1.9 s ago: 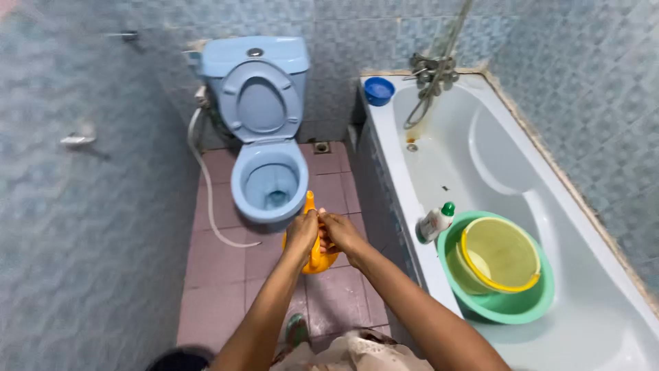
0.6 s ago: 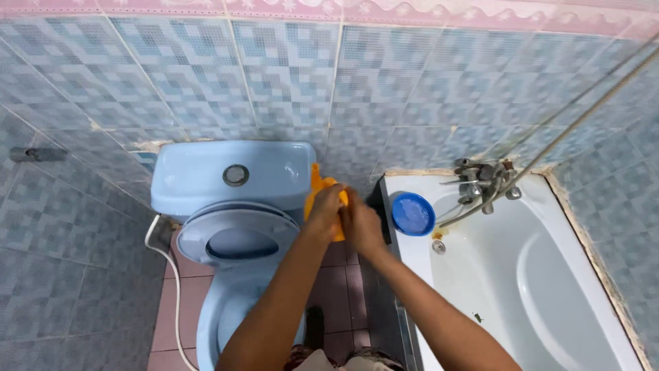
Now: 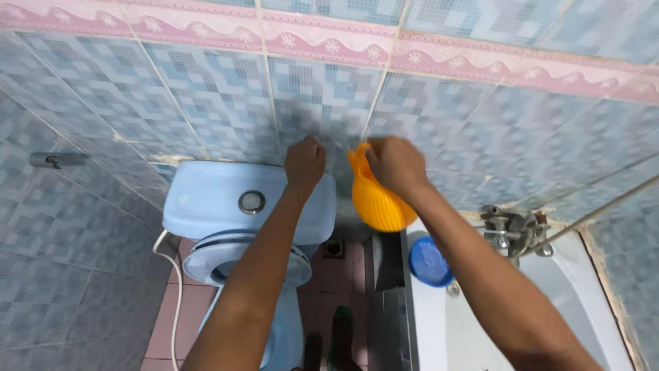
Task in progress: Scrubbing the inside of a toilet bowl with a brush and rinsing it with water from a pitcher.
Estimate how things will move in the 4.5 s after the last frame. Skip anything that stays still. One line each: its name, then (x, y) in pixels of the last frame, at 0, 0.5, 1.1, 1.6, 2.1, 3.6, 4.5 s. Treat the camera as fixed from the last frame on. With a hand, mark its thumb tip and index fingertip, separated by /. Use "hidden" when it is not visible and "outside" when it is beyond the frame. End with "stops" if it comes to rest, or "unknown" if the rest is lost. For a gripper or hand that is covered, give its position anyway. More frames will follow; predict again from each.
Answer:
orange plastic pitcher: (382, 196) (391, 117) (355, 115) (383, 194) (390, 208) (373, 213) (345, 195)
left hand: (318, 144)/(317, 149) (311, 87)/(308, 96) (299, 83)/(264, 77) (320, 186)/(315, 172) (311, 190)/(296, 174) (312, 219)/(324, 203) (284, 204)/(284, 184)
right hand: (366, 151)/(367, 147) (358, 60)/(362, 62) (335, 55)/(340, 65) (343, 165)/(344, 164) (346, 183)/(351, 183) (334, 201)/(346, 198) (304, 189)/(309, 183)

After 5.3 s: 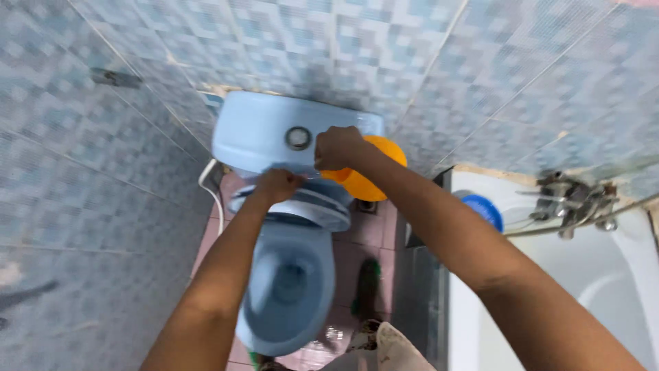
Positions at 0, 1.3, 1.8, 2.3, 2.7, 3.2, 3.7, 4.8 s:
orange plastic pitcher: (371, 170) (343, 169) (338, 246) (373, 281) (386, 270) (366, 268) (397, 279) outside
blue toilet seat: (291, 209) (310, 302) (310, 302) (310, 302) (310, 302) (310, 302) (310, 302) hidden
left hand: (306, 178)/(295, 185) (301, 210)/(304, 196) (315, 205)/(318, 182) (346, 199)/(341, 193) (328, 202)/(329, 190) (334, 213)/(342, 212) (353, 216)/(360, 213) outside
right hand: (322, 164)/(328, 158) (284, 166)/(290, 160) (325, 190)/(339, 182) (345, 225)/(366, 227) (379, 210)/(399, 215) (322, 217)/(344, 213) (358, 222)/(376, 218) outside

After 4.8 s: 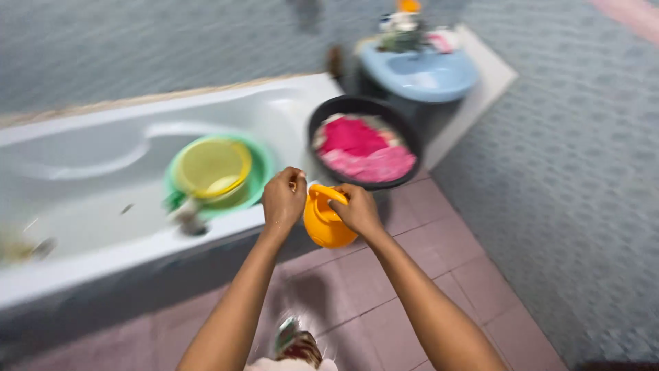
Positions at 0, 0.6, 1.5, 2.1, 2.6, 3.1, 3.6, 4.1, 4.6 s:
orange plastic pitcher: (328, 218) (456, 139) (424, 68) (408, 95) (410, 93) (424, 71) (417, 73) stops
left hand: (303, 174)/(301, 175) (474, 91)/(475, 83) (446, 11)/(440, 5) (437, 13)/(441, 15) (430, 27)/(426, 27) (416, 51)/(413, 50) (363, 44)/(361, 46) (351, 69)/(347, 69) (343, 80)/(341, 80)
right hand: (330, 202)/(332, 192) (489, 99)/(489, 93) (456, 32)/(454, 26) (430, 61)/(426, 56) (436, 57)/(430, 52) (428, 39)/(425, 33) (366, 62)/(362, 54) (342, 96)/(347, 97) (331, 109)/(337, 111)

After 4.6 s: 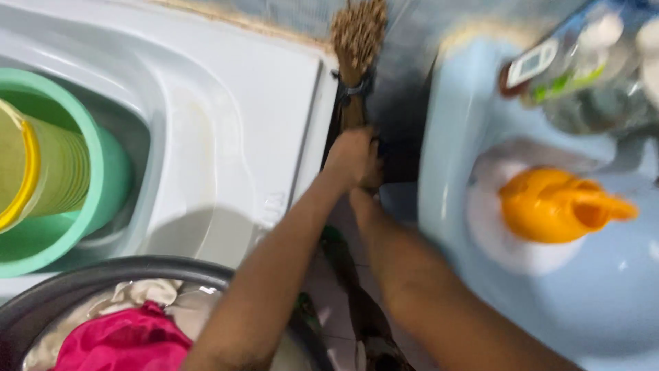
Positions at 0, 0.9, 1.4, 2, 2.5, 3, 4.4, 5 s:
purple toilet brush: hidden hidden (367, 193) (366, 251) (383, 288) outside outside outside
round purple brush holder: hidden hidden (363, 187) (354, 243) (348, 263) (348, 263) hidden hidden
left hand: (374, 144)/(373, 137) (370, 160)/(384, 147) (360, 174)/(368, 165) (372, 223)/(378, 211) (353, 277)/(356, 255) outside outside outside
right hand: (351, 144)/(364, 148) (361, 158)/(377, 160) (368, 208)/(369, 211) (376, 271)/(376, 263) (407, 305)/(403, 299) outside outside outside

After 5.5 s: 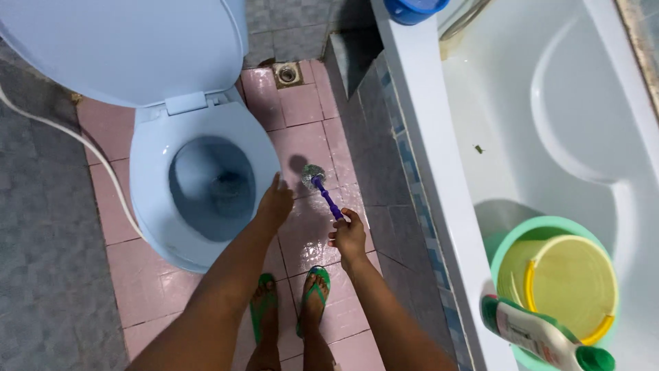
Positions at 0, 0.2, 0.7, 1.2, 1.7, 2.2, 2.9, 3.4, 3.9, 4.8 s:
purple toilet brush: (325, 196) (323, 195) (324, 193) (307, 155) (272, 161) (255, 184) (272, 230) (267, 223) (270, 226) (267, 236)
blue toilet seat: (206, 187) (213, 187) (152, 114) (135, 28) (225, 123) stops
left hand: (287, 208)/(287, 197) (288, 222)/(288, 206) (246, 87)/(242, 81) (204, 66)/(200, 32) (245, 194)/(240, 180) (232, 223)/(231, 212) (240, 231)/(241, 222) (233, 223)/(234, 215) (233, 223)/(235, 214) (222, 229)/(227, 215)
right hand: (341, 220)/(341, 210) (340, 220)/(341, 210) (340, 220)/(339, 214) (325, 183)/(323, 178) (292, 187)/(287, 187) (266, 213)/(265, 218) (292, 253)/(298, 259) (277, 238)/(289, 249) (283, 241)/(292, 245) (281, 252)/(287, 253)

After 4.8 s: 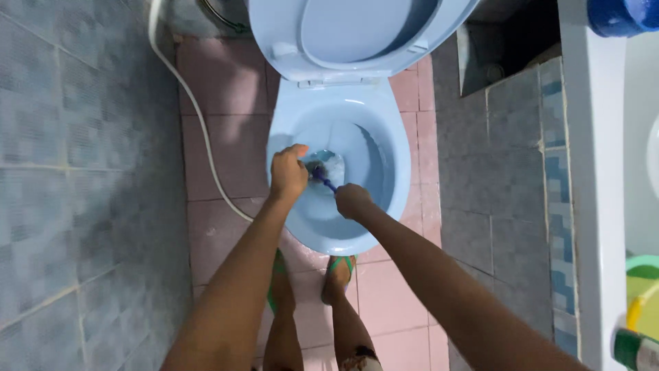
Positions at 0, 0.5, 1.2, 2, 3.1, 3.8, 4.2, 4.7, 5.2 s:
purple toilet brush: (325, 180) (322, 167) (327, 199) (328, 200) (358, 134) (342, 188) (319, 194) (330, 205) (320, 192)
left hand: (296, 161)/(304, 147) (303, 156)/(307, 151) (295, 154)/(297, 149) (310, 157)/(310, 152) (313, 161)/(315, 157) (316, 158)/(316, 153) (314, 159)/(315, 153) (309, 159)/(310, 153) (309, 168)/(309, 161)
right hand: (339, 201)/(343, 203) (333, 191)/(338, 193) (351, 215)/(351, 217) (353, 200)/(359, 204) (385, 162)/(390, 162) (362, 192)/(363, 189) (354, 204)/(356, 206) (344, 230)/(343, 229) (336, 220)/(336, 218)

